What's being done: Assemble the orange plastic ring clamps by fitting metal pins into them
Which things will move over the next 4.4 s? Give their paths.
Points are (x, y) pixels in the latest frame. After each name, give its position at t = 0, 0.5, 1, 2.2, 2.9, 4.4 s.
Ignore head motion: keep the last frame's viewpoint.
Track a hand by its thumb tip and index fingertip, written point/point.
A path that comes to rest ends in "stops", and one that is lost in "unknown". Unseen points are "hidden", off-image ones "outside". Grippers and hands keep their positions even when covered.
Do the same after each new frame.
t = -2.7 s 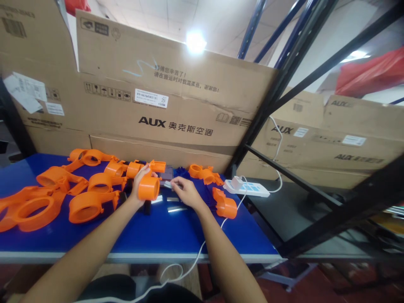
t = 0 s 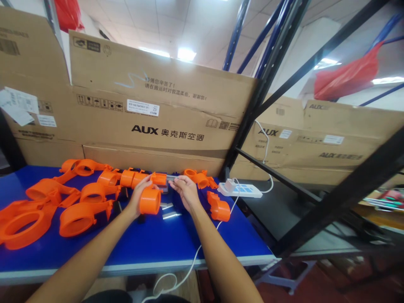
orange plastic ring clamp: (150, 199) (154, 201) (154, 201) (157, 204) (143, 194) (146, 199)
silver metal pin: (172, 178) (173, 176) (173, 176) (167, 175) (147, 167) (153, 170)
left hand: (152, 182)/(154, 176) (155, 182)/(156, 177) (155, 183)/(157, 178) (158, 185)/(155, 174) (142, 175)/(142, 173) (148, 178)/(147, 172)
right hand: (175, 179)/(179, 177) (177, 179)/(180, 178) (177, 179)/(180, 179) (175, 179)/(173, 180) (172, 184)/(169, 183) (171, 184)/(170, 177)

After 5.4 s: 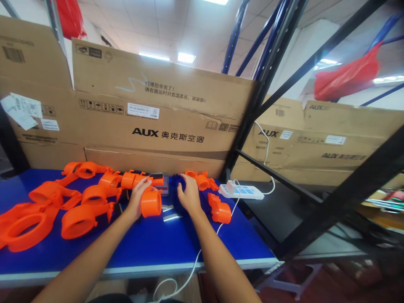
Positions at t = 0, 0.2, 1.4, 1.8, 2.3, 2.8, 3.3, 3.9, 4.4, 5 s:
orange plastic ring clamp: (151, 201) (150, 201) (149, 203) (149, 203) (149, 204) (153, 208) (158, 213) (156, 215) (156, 216) (155, 221)
small black plastic piece: (157, 176) (156, 176) (158, 177) (158, 177) (158, 178) (157, 179) (154, 182) (154, 184) (153, 185) (158, 188)
blue plastic piece: hidden hidden hidden hidden (179, 182) (175, 180) (167, 187) (166, 191) (166, 192) hidden
left hand: (151, 181)/(151, 179) (150, 180)/(150, 180) (151, 181)/(151, 179) (151, 181)/(151, 178) (152, 182)/(151, 179) (155, 185)/(154, 179) (161, 188)/(157, 182) (159, 189)/(157, 184) (159, 187)/(156, 184) (164, 198)/(159, 178)
right hand: (180, 183)/(179, 174) (179, 184)/(179, 177) (177, 189)/(177, 191) (177, 190)/(177, 193) (183, 181)/(180, 177) (175, 181)/(178, 176) (165, 189)/(167, 184) (164, 190)/(164, 188) (164, 191)/(164, 189) (167, 186)/(164, 181)

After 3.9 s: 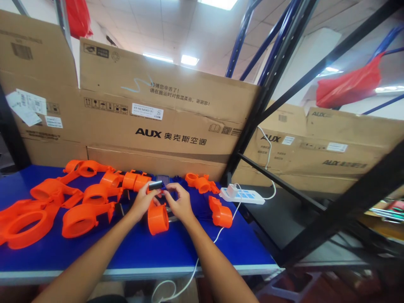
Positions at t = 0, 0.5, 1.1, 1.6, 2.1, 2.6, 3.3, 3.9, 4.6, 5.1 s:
orange plastic ring clamp: (158, 216) (157, 217) (156, 222) (159, 217) (155, 218) (154, 209) (155, 213) (155, 212) (166, 201) (166, 197)
blue plastic piece: (168, 193) (168, 194) hidden hidden hidden (152, 181) (153, 181) (157, 182) (163, 183) (166, 183)
left hand: (161, 191)/(159, 186) (161, 189)/(158, 186) (166, 200)/(161, 180) (168, 198)/(168, 184) (165, 191)/(167, 188) (153, 180)/(158, 186) (155, 182)/(165, 185) (154, 181)/(163, 183) (156, 184)/(154, 179) (155, 185)/(152, 175)
right hand: (166, 191)/(166, 189) (166, 193)/(166, 191) (170, 188)/(166, 182) (169, 187)/(170, 184) (168, 187)/(170, 190) (197, 189)/(196, 183) (189, 182)/(186, 175) (164, 194)/(161, 180) (169, 192)/(167, 183) (168, 192)/(169, 178)

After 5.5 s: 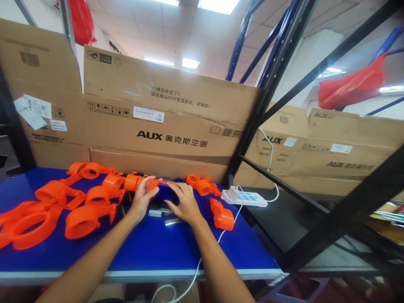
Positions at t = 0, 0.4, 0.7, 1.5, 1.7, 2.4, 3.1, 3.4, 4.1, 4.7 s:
orange plastic ring clamp: (155, 185) (155, 185) (153, 186) (166, 200) (165, 200) (160, 194) (165, 189) (124, 177) (88, 174) (95, 180)
orange plastic ring clamp: (92, 171) (92, 171) (92, 171) (92, 171) (92, 171) (92, 171) (92, 171) (92, 171) (80, 160) (97, 151)
small black plastic piece: hidden hidden hidden (162, 173) (166, 171) (161, 172) (164, 168) (131, 161) hidden hidden
blue plastic piece: (165, 193) (166, 192) (164, 193) (170, 179) (169, 182) (161, 180) (166, 175) hidden hidden hidden
left hand: (158, 188)/(154, 175) (160, 190)/(155, 178) (159, 189)/(154, 179) (159, 188)/(160, 175) (159, 189)/(159, 175) (161, 192)/(153, 174) (135, 178)/(135, 166) (92, 172)/(88, 162) (88, 161)/(82, 156) (98, 152)/(89, 142)
right hand: (167, 200)/(168, 183) (167, 199)/(168, 182) (166, 200)/(167, 183) (175, 187)/(170, 193) (175, 186)/(170, 195) (168, 191)/(167, 181) (172, 184)/(169, 177) (130, 171)/(130, 172) (93, 166)/(100, 170) (120, 162)/(123, 162)

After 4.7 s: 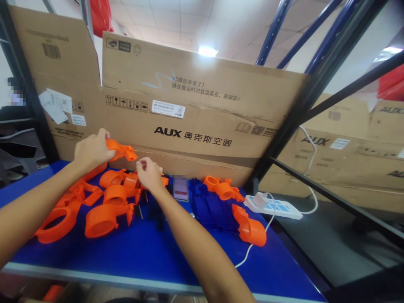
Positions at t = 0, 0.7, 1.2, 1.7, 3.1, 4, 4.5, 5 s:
orange plastic ring clamp: (116, 150) (185, 184) (174, 189) (176, 193) (177, 217) (176, 213) (173, 209) (164, 204)
silver metal pin: hidden hidden hidden hidden (195, 187) (190, 183) (179, 178) (168, 173)
left hand: (115, 150)/(106, 139) (180, 171)/(184, 173) (172, 179)/(174, 172) (172, 185)/(174, 176) (179, 189)/(177, 195) (176, 185)/(174, 182) (173, 181)/(171, 179) (163, 175)/(162, 178)
right hand: (137, 161)/(140, 161) (199, 166)/(196, 163) (188, 201)/(189, 200) (191, 204)/(190, 206) (198, 189)/(196, 189) (199, 189)/(195, 183) (194, 192)/(192, 181) (181, 212)/(176, 205)

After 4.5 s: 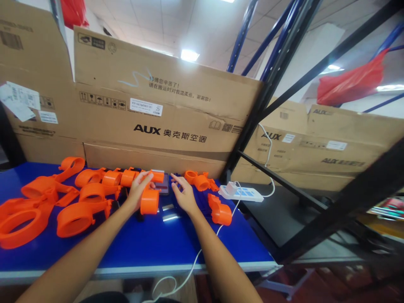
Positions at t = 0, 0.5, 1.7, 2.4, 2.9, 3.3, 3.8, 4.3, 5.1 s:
orange plastic ring clamp: (150, 199) (141, 195) (154, 206) (152, 200) stops
silver metal pin: (158, 172) (147, 168) hidden hidden hidden hidden hidden hidden hidden
small black plastic piece: hidden hidden (166, 180) (158, 175) (158, 176) stops
left hand: (151, 175)/(151, 173) (142, 170)/(142, 173) (159, 182)/(157, 176) (154, 177)/(153, 176) stops
right hand: (172, 184)/(170, 174) (160, 203)/(156, 197) (169, 185)/(167, 178) (186, 180)/(185, 172) (170, 192)/(172, 191) stops

